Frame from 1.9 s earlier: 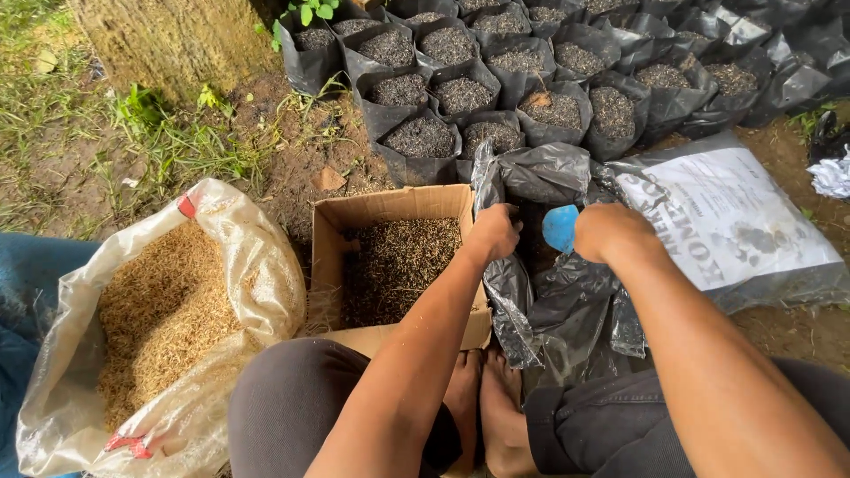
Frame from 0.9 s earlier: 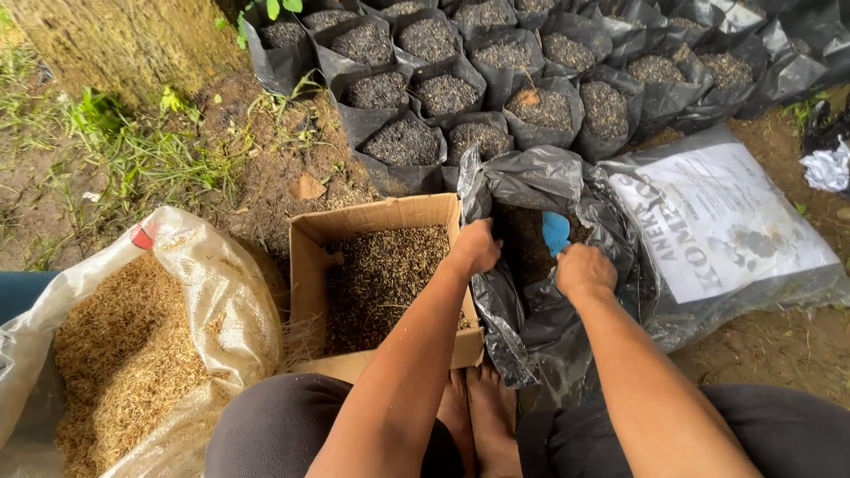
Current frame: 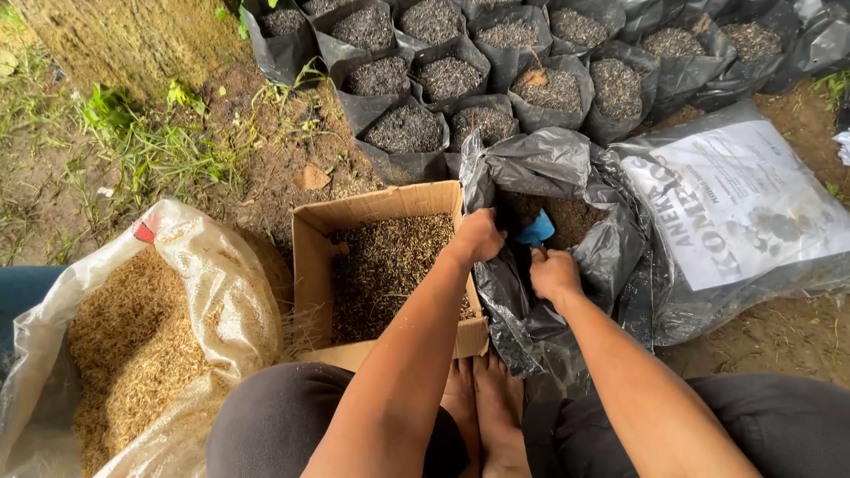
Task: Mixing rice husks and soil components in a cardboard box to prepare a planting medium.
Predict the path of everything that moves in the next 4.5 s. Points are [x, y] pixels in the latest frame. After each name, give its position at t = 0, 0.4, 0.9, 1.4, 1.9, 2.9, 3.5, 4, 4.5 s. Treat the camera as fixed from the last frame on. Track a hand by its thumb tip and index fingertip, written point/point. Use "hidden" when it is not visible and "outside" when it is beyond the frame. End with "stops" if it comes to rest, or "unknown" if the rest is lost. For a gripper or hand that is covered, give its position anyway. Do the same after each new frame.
small blue trowel: [537, 232] [531, 238] [545, 244] [542, 238] [462, 262] [426, 265] [435, 261] [429, 256] [424, 260]
black plastic bag of soil: [551, 248] [556, 249] [560, 259] [559, 267] stops
left hand: [506, 230]/[499, 222] [484, 240]/[492, 236] [501, 206]/[499, 210] [508, 179]/[489, 178] [475, 231]/[442, 207] [396, 243]/[391, 251] [413, 244]/[407, 254] [397, 253]/[396, 263] [386, 248]/[391, 258]
right hand: [537, 253]/[535, 266] [539, 260]/[554, 276] [567, 260]/[561, 274] [580, 262]/[573, 263] [495, 271]/[493, 271] [452, 271]/[462, 276] [453, 269]/[470, 260] [449, 264]/[467, 263] [456, 265]/[460, 264]

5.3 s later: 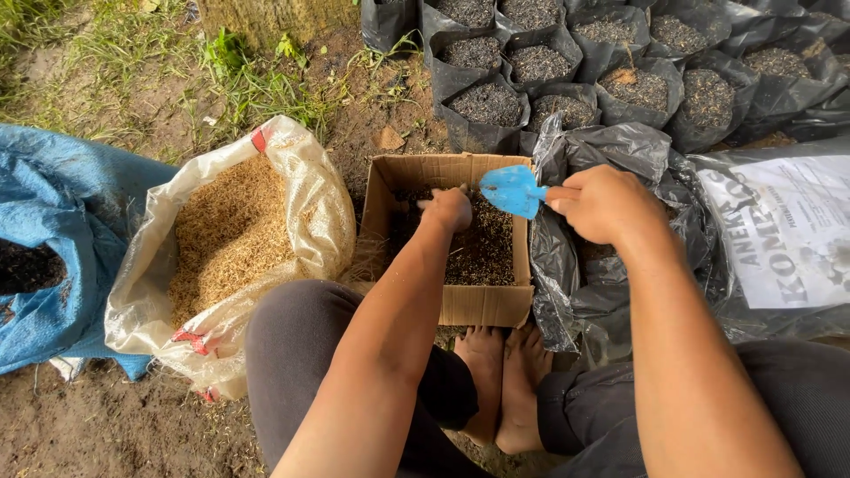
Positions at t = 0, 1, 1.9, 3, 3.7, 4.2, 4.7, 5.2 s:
small blue trowel: [515, 191] [626, 210] [593, 230] [609, 232] [632, 227] [567, 206] [507, 196] [498, 199]
left hand: [453, 214]/[460, 188] [567, 226]/[558, 221] [562, 241]/[551, 222] [577, 237]/[572, 189] [606, 230]/[596, 189] [551, 220]/[530, 164] [514, 189]/[467, 162] [491, 183]/[471, 189]
right hand: [553, 206]/[561, 190] [635, 236]/[653, 228] [586, 248]/[580, 258] [625, 238]/[618, 257] [649, 234]/[639, 244] [589, 209]/[588, 215] [524, 198]/[523, 201] [514, 205]/[515, 207]

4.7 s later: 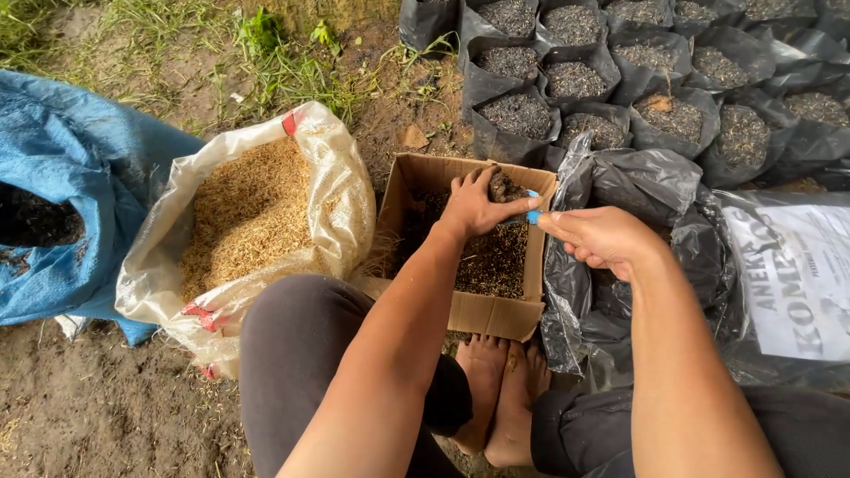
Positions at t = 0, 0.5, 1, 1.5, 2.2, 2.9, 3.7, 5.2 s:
small blue trowel: [531, 208] [521, 210] [527, 208] [528, 207] [529, 198] [522, 202] [546, 204] [614, 250]
left hand: [541, 203]/[494, 169] [514, 193]/[492, 197] [505, 198]/[487, 202] [489, 209]/[493, 202] [480, 202]/[477, 213] [515, 205]/[475, 206] [482, 205]/[481, 216] [581, 261]/[570, 241]
right hand: [549, 212]/[546, 215] [537, 218]/[537, 221] [536, 222]/[542, 220] [549, 221]/[560, 211] [547, 218]/[557, 203] [545, 220]/[545, 210] [586, 205]/[589, 205] [606, 272]/[600, 286]

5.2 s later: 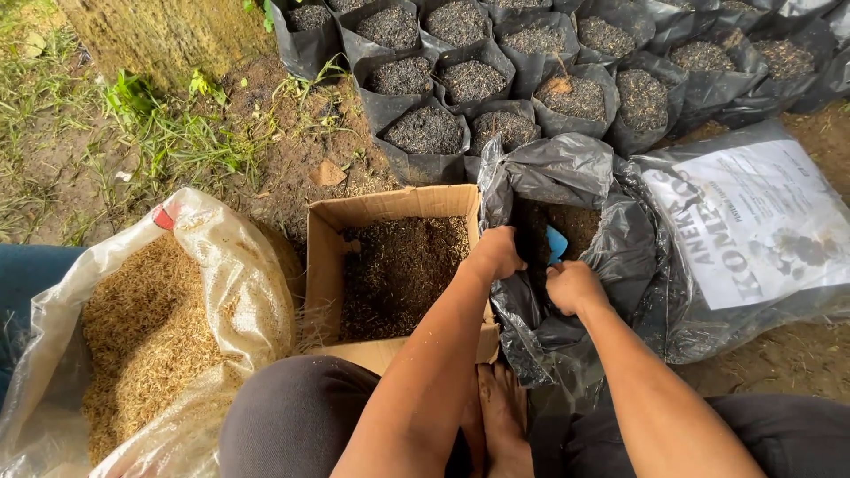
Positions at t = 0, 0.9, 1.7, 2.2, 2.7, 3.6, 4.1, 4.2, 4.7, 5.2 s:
small blue trowel: [555, 246] [551, 255] [588, 257] [532, 249] [450, 250] [436, 251] [439, 245] [439, 242] [447, 237] [446, 241]
left hand: [527, 266]/[512, 246] [528, 269]/[511, 241] [565, 286]/[535, 209] [545, 292]/[519, 200] [459, 272]/[446, 231] [421, 254]/[412, 231] [408, 252]/[407, 265] [407, 254]/[400, 267] [411, 240]/[406, 254] [412, 237]/[408, 266]
right hand: [554, 270]/[552, 284] [561, 268]/[555, 274] [603, 268]/[606, 285] [552, 260]/[553, 255] [460, 256]/[468, 252] [458, 261]/[462, 256] [461, 256]/[468, 244] [462, 253]/[472, 242] [468, 249]/[478, 236] [467, 256]/[470, 235]

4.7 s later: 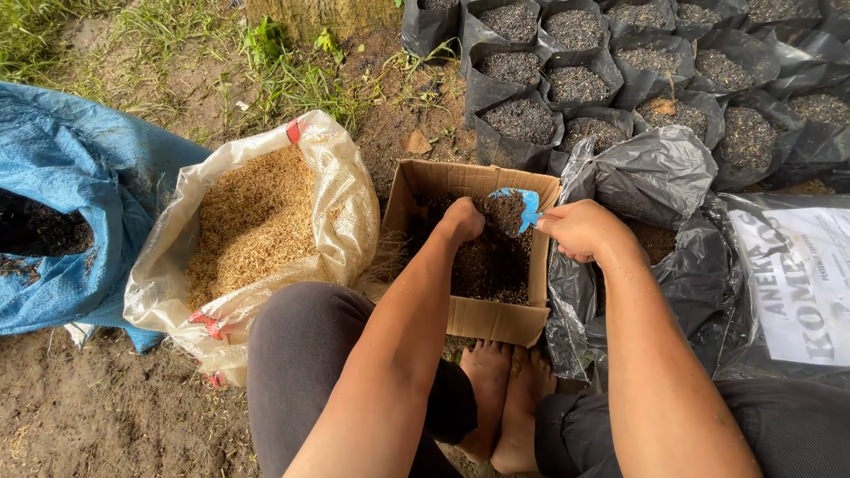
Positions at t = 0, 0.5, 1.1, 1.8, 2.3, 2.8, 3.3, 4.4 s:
small blue trowel: [522, 210] [523, 210] [515, 213] [535, 213] [523, 246] [508, 229] [527, 254] [531, 231]
left hand: [477, 216]/[469, 228] [488, 204]/[478, 229] [474, 214]/[471, 231] [486, 214]/[474, 231] [503, 286]/[457, 224] [472, 231]/[456, 223] [496, 278]/[446, 234] [474, 188]/[430, 193]
right hand: [541, 223]/[551, 218] [541, 226]/[546, 212] [544, 230]/[540, 215] [551, 240]/[549, 235] [528, 271]/[532, 265] [525, 240]/[526, 236] [533, 281]/[533, 288] [538, 256]/[547, 258]

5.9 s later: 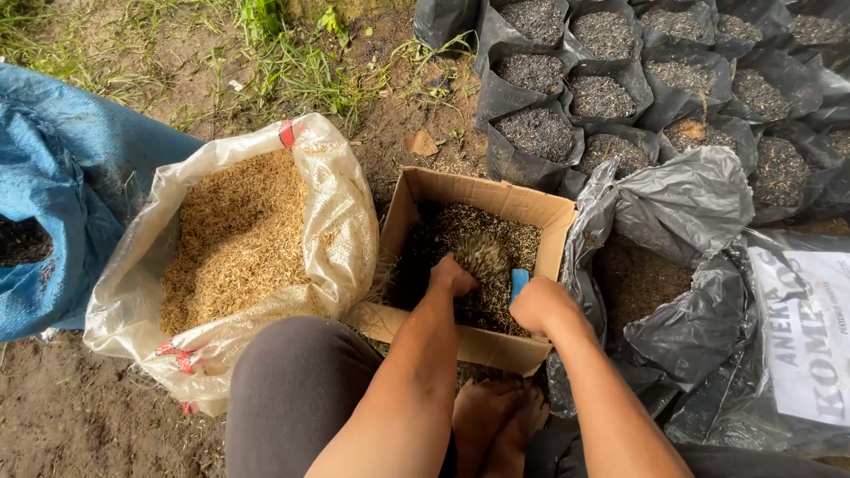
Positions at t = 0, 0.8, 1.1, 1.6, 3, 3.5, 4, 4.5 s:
small blue trowel: [518, 283] [523, 280] [511, 329] [506, 280] [536, 234] [503, 225] [517, 242] [514, 268]
left hand: [488, 271]/[448, 247] [511, 277]/[432, 267] [466, 236]/[432, 274] [479, 238]/[455, 266] [466, 211]/[426, 209] [471, 199]/[442, 211] [489, 224]/[456, 233] [474, 271]/[471, 256]
right hand: [522, 298]/[528, 325] [524, 300]/[526, 312] [521, 320]/[532, 335] [523, 275]/[534, 310] [553, 258]/[553, 261] [499, 254]/[514, 250] [544, 250]/[543, 249] [523, 285]/[535, 288]

